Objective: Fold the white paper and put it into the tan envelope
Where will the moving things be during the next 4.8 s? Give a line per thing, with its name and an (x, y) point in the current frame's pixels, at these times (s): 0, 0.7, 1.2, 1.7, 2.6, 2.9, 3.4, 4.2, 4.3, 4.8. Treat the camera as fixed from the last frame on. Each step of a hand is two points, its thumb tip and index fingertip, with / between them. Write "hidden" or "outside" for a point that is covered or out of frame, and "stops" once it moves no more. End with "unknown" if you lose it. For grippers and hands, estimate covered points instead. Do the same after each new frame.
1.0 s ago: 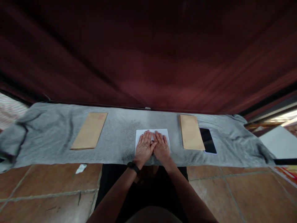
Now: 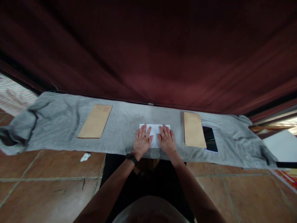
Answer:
white paper: (155, 136) (154, 136) (155, 136) (155, 136) (148, 139) (149, 143) (149, 137) (149, 134) stops
left hand: (152, 137)/(150, 128) (159, 142)/(158, 131) (151, 143)/(150, 131) (145, 143)/(142, 132) (132, 145)/(131, 135) (142, 160)/(148, 150) (138, 144)/(139, 145) (138, 135)/(136, 138) stops
right hand: (159, 136)/(161, 128) (162, 137)/(164, 129) (167, 140)/(170, 132) (170, 139)/(173, 136) (157, 153)/(154, 152) (158, 158)/(154, 157) (160, 142)/(160, 144) (158, 133)/(160, 130) (159, 133)/(160, 129) (150, 137)/(153, 129)

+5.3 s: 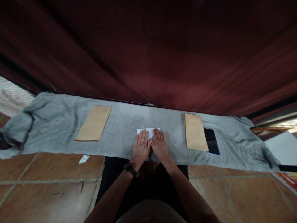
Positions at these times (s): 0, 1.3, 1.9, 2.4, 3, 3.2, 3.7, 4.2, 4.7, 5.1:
white paper: (148, 136) (148, 137) (149, 137) (149, 136) (155, 134) (152, 138) (150, 137) stops
left hand: (150, 142)/(149, 132) (158, 141)/(156, 131) (142, 143)/(138, 133) (145, 140)/(137, 130) (147, 140)/(140, 130) (142, 140)/(138, 126) (149, 139)/(147, 130) (151, 144)/(152, 133) (152, 146)/(150, 136) (149, 145)/(149, 136)
right hand: (153, 138)/(152, 131) (159, 139)/(159, 130) (158, 138)/(160, 130) (155, 142)/(157, 132) (160, 139)/(153, 141) (158, 144)/(154, 147) (153, 142)/(152, 134) (153, 137)/(149, 132) (154, 132)/(152, 128) (153, 134)/(150, 130)

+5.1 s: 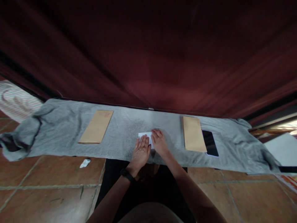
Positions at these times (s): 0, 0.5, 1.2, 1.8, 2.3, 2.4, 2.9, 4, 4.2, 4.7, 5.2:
white paper: (149, 139) (149, 140) (150, 140) (150, 140) (150, 140) (150, 140) (150, 140) (151, 141) (150, 141) (153, 141) (154, 143)
left hand: (149, 147)/(149, 138) (148, 146)/(149, 136) (145, 145)/(142, 136) (153, 144)/(151, 135) (149, 145)/(148, 135) (148, 145)/(146, 136) (152, 149)/(150, 139) (141, 152)/(147, 147) (141, 152)/(147, 148) (143, 137)/(144, 138) (144, 142)/(146, 140)
right hand: (152, 137)/(149, 132) (150, 142)/(150, 134) (151, 147)/(152, 138) (158, 146)/(157, 138) (154, 144)/(155, 135) (155, 143)/(157, 134) (158, 144)/(159, 135) (156, 149)/(157, 141) (155, 150)/(156, 142) (163, 136)/(161, 135) (159, 141)/(158, 133)

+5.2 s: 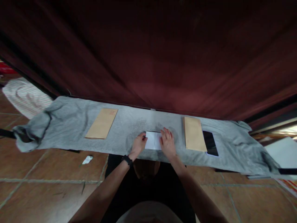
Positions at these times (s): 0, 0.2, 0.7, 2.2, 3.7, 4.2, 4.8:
white paper: (156, 141) (156, 139) (156, 137) (163, 143) (162, 145) (160, 143) (158, 143)
left hand: (147, 139)/(149, 137) (145, 138)/(146, 133) (158, 143)/(155, 134) (147, 146)/(146, 138) (149, 138)/(149, 140) (148, 137)/(148, 138) (154, 145)/(159, 138)
right hand: (161, 138)/(160, 131) (153, 144)/(153, 136) (157, 145)/(156, 135) (163, 146)/(165, 137) (169, 140)/(170, 133) (155, 147)/(155, 139) (156, 148)/(155, 140)

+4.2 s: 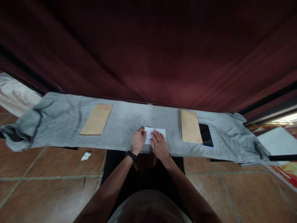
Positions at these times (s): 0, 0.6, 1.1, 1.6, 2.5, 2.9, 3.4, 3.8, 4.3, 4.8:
tan envelope: (97, 119) (97, 119) (97, 119) (97, 119) (97, 119) (110, 124) (128, 131) (134, 134) (139, 136) (143, 138)
left hand: (145, 132)/(144, 133) (150, 139)/(155, 132) (150, 141)/(155, 132) (150, 140)/(148, 131) (107, 125)/(93, 120) unknown
right hand: (152, 141)/(151, 133) (153, 142)/(151, 134) (154, 142)/(153, 134) (162, 142)/(165, 133) (160, 140)/(165, 132) (161, 140)/(164, 132) (144, 137)/(144, 132) (151, 139)/(148, 136) (156, 140)/(152, 137) (161, 138)/(159, 134)

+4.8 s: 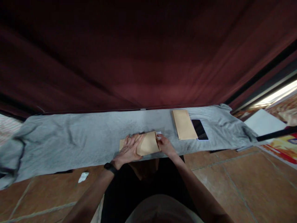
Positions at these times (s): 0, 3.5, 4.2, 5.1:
tan envelope: (140, 145) (133, 145) (124, 138) (122, 137)
left hand: (142, 158)/(143, 135) (135, 152)/(139, 137) (128, 145)/(126, 127) (139, 144)/(135, 131)

